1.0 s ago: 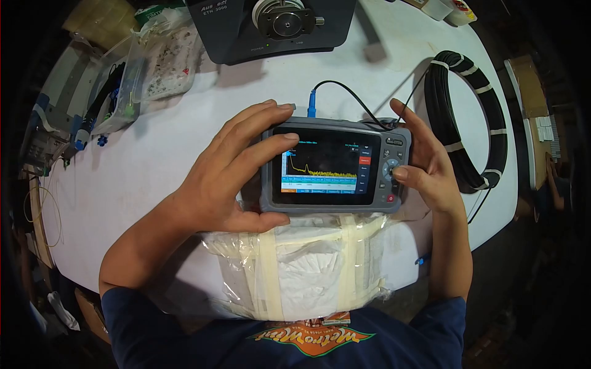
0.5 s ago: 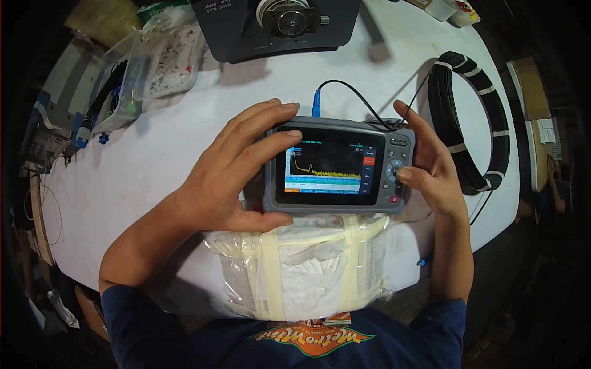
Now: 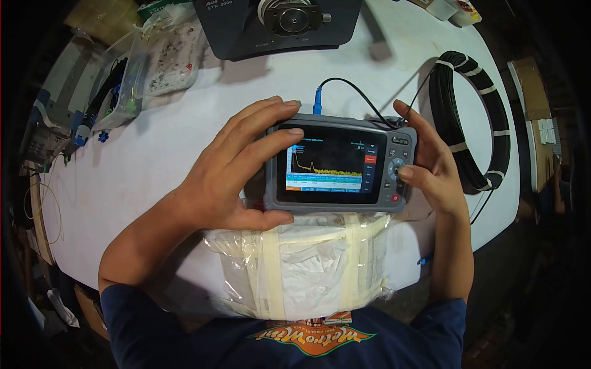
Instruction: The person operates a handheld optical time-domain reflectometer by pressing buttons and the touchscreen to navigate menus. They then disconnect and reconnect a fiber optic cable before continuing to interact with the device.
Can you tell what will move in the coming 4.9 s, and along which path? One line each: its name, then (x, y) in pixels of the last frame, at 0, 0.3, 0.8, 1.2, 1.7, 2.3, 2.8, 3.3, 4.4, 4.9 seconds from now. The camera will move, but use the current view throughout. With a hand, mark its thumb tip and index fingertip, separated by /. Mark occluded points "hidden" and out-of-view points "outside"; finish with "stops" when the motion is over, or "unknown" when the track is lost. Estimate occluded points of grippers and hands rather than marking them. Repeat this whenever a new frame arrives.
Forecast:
left hand: (289, 212)/(303, 131) (289, 212)/(304, 131) (288, 218)/(302, 143) (289, 212)/(300, 140) (286, 217)/(301, 154) (281, 239)/(313, 153) (271, 237)/(315, 152) unknown

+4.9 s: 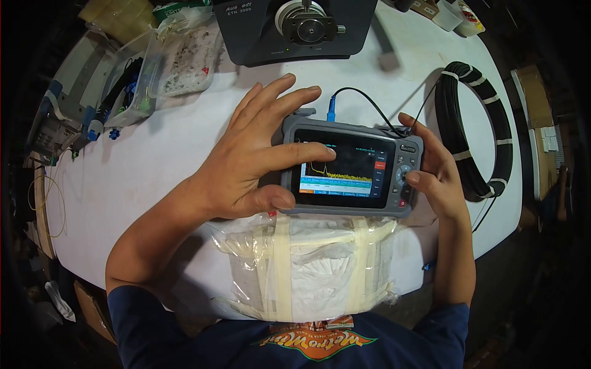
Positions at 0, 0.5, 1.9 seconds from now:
left hand: (291, 224)/(323, 155) (294, 225)/(322, 155) (295, 207)/(289, 178)

